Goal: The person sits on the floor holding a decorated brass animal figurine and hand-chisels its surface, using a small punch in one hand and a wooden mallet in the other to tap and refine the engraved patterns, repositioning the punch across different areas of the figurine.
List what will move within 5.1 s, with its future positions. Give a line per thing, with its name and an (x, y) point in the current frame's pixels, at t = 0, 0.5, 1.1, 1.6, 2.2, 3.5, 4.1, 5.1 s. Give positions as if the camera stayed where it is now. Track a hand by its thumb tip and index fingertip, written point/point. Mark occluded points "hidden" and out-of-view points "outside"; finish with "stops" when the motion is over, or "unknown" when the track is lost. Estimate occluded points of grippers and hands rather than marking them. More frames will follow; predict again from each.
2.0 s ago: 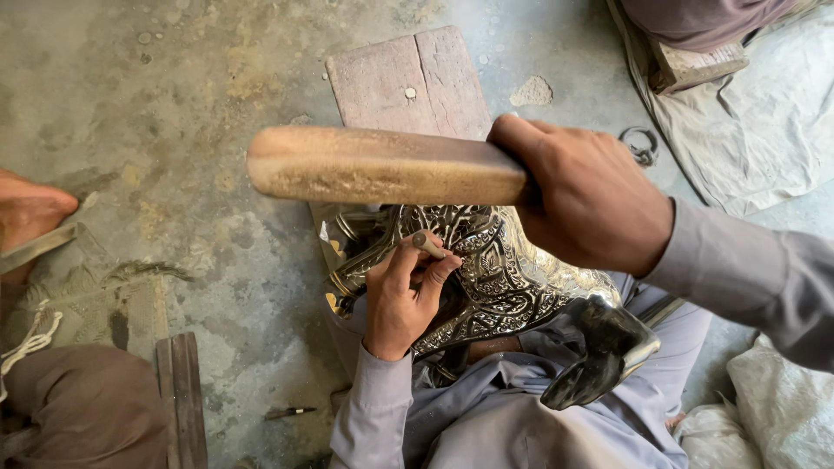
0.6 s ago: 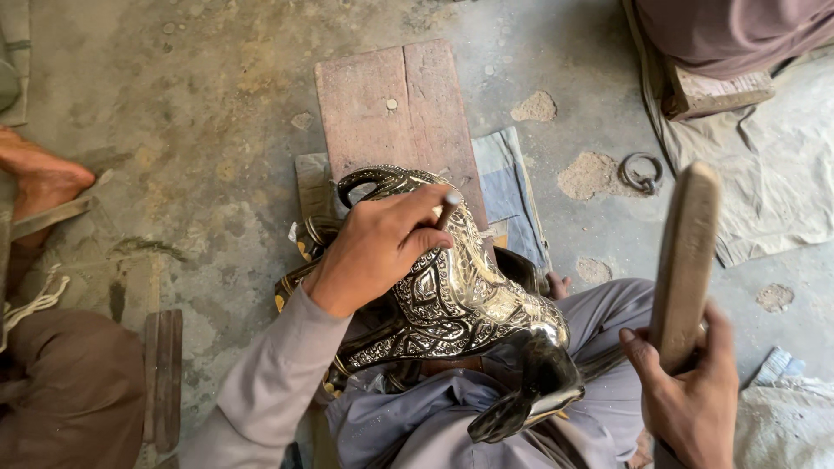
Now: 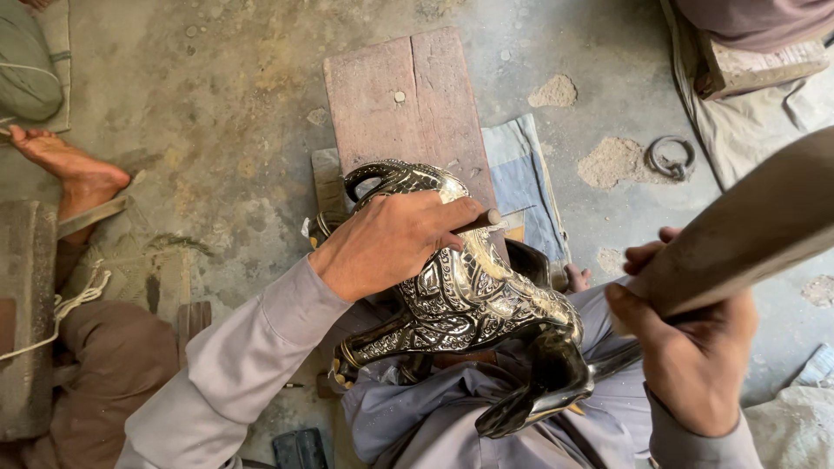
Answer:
wooden mallet stick: (730, 241) (702, 226) (622, 245) (691, 238) (644, 260) (693, 229) (603, 250) (696, 210)
small metal punch: (474, 223) (474, 223) (479, 223) (481, 225) (472, 224) (493, 221) (489, 227) (489, 217)
left hand: (465, 245)/(474, 210) (462, 244)/(474, 208) (465, 244)/(485, 206) (464, 245)/(480, 210) (433, 235)/(470, 211) (446, 223)/(503, 209) (448, 228)/(479, 222) (458, 235)/(482, 203)
right hand: (621, 290)/(666, 249) (624, 283)/(657, 236) (623, 281)/(640, 228) (619, 290)/(648, 244) (634, 297)/(659, 253) (598, 282)/(623, 243) (615, 273)/(628, 240) (605, 264)/(625, 224)

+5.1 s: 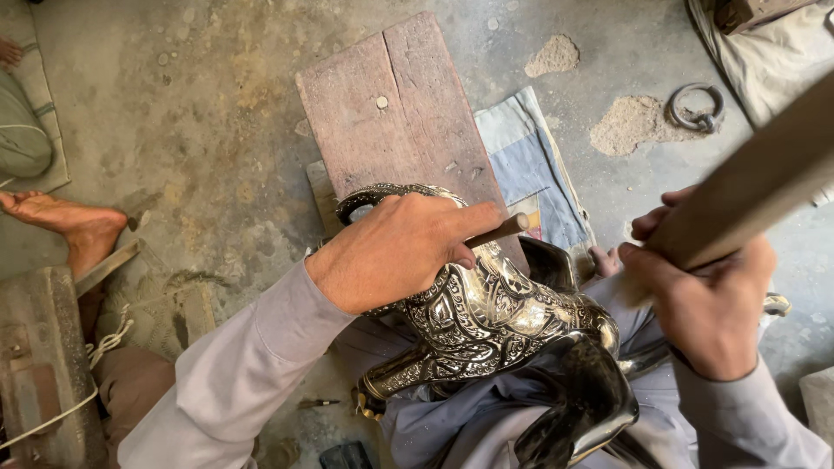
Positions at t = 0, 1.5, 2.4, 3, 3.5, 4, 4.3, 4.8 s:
wooden mallet stick: (736, 189) (706, 163) (561, 158) (628, 73) (607, 121) (584, 140) (625, 96) (623, 113)
small metal punch: (496, 232) (488, 211) (436, 202) (433, 186) (446, 202) (444, 194) (446, 189) (455, 190)
left hand: (466, 255)/(487, 219) (477, 245)/(488, 195) (447, 230)/(426, 201) (450, 222)/(423, 193) (452, 234)/(435, 205) (454, 232)/(429, 201) (457, 226)/(434, 197) (462, 228)/(440, 196)
right hand: (634, 259)/(652, 213) (641, 246)/(653, 201) (655, 179)/(647, 103) (640, 172)/(663, 81) (647, 182)/(630, 123) (652, 172)/(649, 109) (644, 182)/(656, 112) (664, 181)/(657, 120)

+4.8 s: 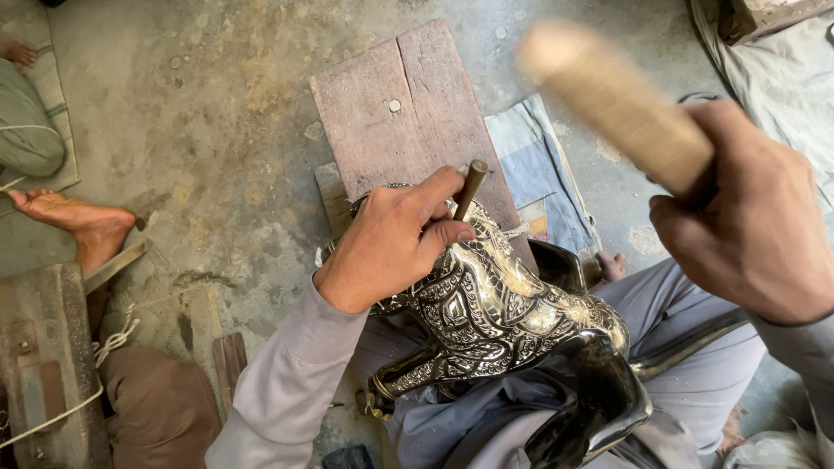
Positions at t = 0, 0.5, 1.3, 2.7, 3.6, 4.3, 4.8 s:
wooden mallet stick: (636, 117) (673, 112) (718, 124) (676, 177) (622, 241) (650, 233) (734, 207)
small metal punch: (469, 190) (486, 187) (464, 214) (474, 216) (471, 245) (480, 252) (484, 247)
left hand: (475, 228)/(455, 196) (482, 225)/(480, 186) (467, 242)/(459, 203) (452, 238)/(469, 205) (460, 260)/(469, 229) (447, 262)/(477, 240) (449, 259)/(478, 239)
right hand: (676, 184)/(669, 123) (674, 198)/(687, 136) (657, 203)/(670, 125) (670, 238)/(664, 183) (623, 248)/(625, 218) (635, 255)/(646, 220) (640, 263)/(656, 233)

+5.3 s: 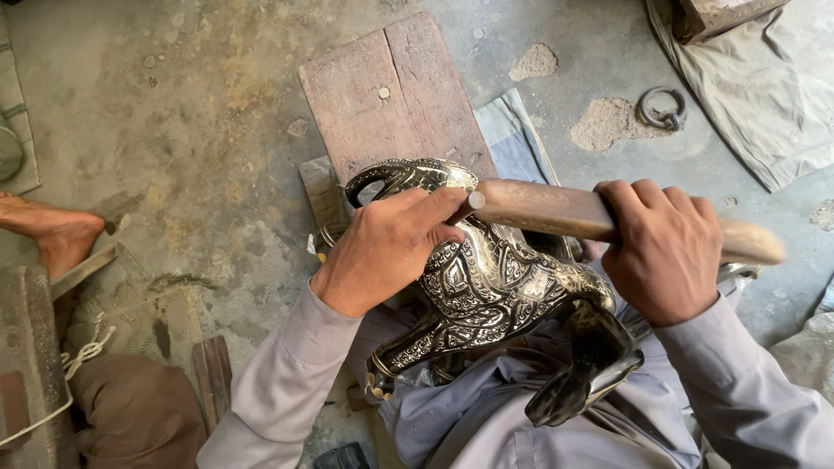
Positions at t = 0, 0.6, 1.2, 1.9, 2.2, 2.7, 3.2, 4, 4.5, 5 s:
wooden mallet stick: (606, 218) (621, 175) (608, 200) (680, 183) (670, 181) (632, 212) (632, 188) (732, 304) (736, 288) (743, 276)
small metal punch: (465, 208) (469, 206) (468, 213) (481, 214) (485, 213) (492, 216) (481, 194) (399, 170) (347, 326) (358, 356)
left hand: (449, 227)/(462, 194) (442, 224)/(467, 191) (459, 227)/(470, 201) (450, 228)/(475, 201) (453, 228)/(478, 200) (451, 220)/(488, 202) (445, 207)/(491, 178) (453, 232)/(390, 187) (357, 340)/(354, 330) (386, 357)/(376, 361)
right hand: (611, 231)/(609, 199) (626, 196)/(629, 160) (627, 209)/(632, 177) (644, 219)/(655, 185) (630, 221)/(646, 185) (668, 236)/(662, 198) (646, 210)/(668, 164) (685, 305)/(697, 299) (681, 297)/(692, 287) (678, 294)/(693, 279)

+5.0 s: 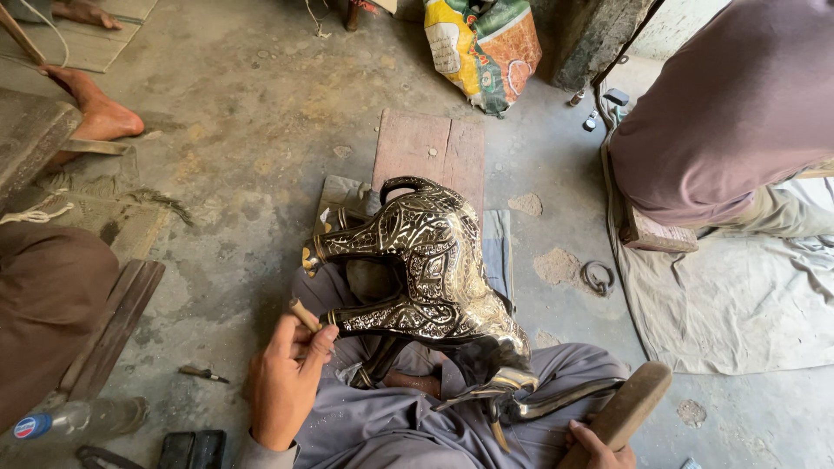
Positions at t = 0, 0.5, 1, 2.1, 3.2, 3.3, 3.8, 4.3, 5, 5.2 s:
wooden mallet stick: (620, 417) (629, 426) (597, 268) (513, 188) (512, 196) (510, 180) (519, 205) (518, 192) (540, 227) (563, 258)
small metal punch: (306, 317) (360, 259) (427, 218) (431, 230) (428, 235) (434, 226) (435, 232) (437, 221) (429, 216) (440, 224)
left hand: (330, 329)/(317, 331) (385, 273)/(365, 253) (444, 235)/(433, 217) (447, 237)/(438, 220) (446, 240)/(436, 225) (448, 239)/(434, 230) (447, 240)/(441, 215) (448, 238)/(438, 222) (442, 233)/(434, 215) (446, 244)/(446, 213)
right hand: (570, 412)/(584, 409) (577, 427)/(595, 424) (594, 313)/(621, 270) (578, 193)/(550, 147) (584, 209)/(555, 156) (581, 215)/(561, 152) (583, 224)/(565, 168) (588, 226)/(572, 169) (586, 246)/(579, 217) (578, 252)/(567, 237)

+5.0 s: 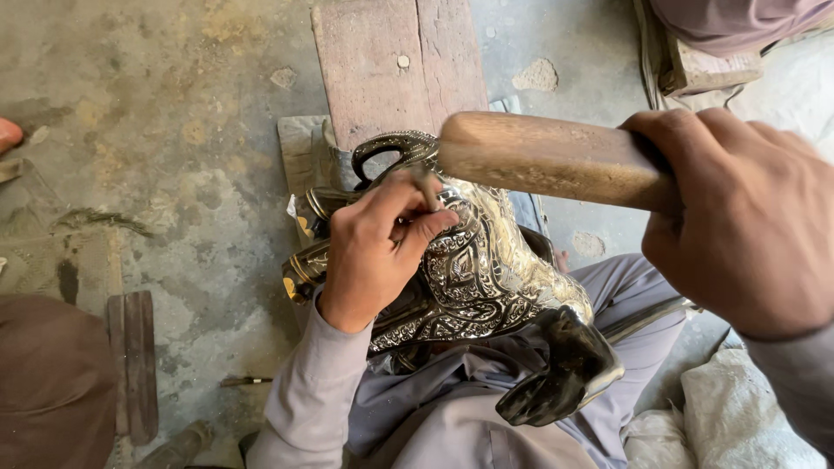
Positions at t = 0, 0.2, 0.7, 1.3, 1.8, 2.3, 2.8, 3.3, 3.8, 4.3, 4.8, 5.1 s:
wooden mallet stick: (586, 163) (616, 185) (642, 97) (609, 135) (634, 126) (596, 183) (615, 167) (623, 194) (610, 193) (616, 205) (611, 205) (704, 162)
small metal punch: (429, 193) (446, 197) (445, 198) (446, 199) (448, 204) (446, 207) (454, 199) (461, 180) (449, 183) (454, 209) stops
left hand: (453, 213)/(435, 189) (461, 221)/(450, 180) (457, 220)/(447, 182) (455, 217)/(450, 180) (455, 222)/(450, 184) (458, 223)/(456, 183) (460, 219)/(460, 180) (454, 206)/(463, 165) (459, 207)/(448, 171) (452, 230)/(454, 194) stops
right hand: (659, 179)/(646, 139) (637, 173)/(619, 154) (636, 143)/(649, 106) (646, 163)/(642, 117) (643, 172)/(658, 119) (670, 180)/(656, 147) (661, 211)/(668, 167) (641, 191)/(635, 174) (659, 211)/(658, 185) (626, 191)/(632, 184) (635, 212)/(632, 178) (618, 215)/(638, 185)

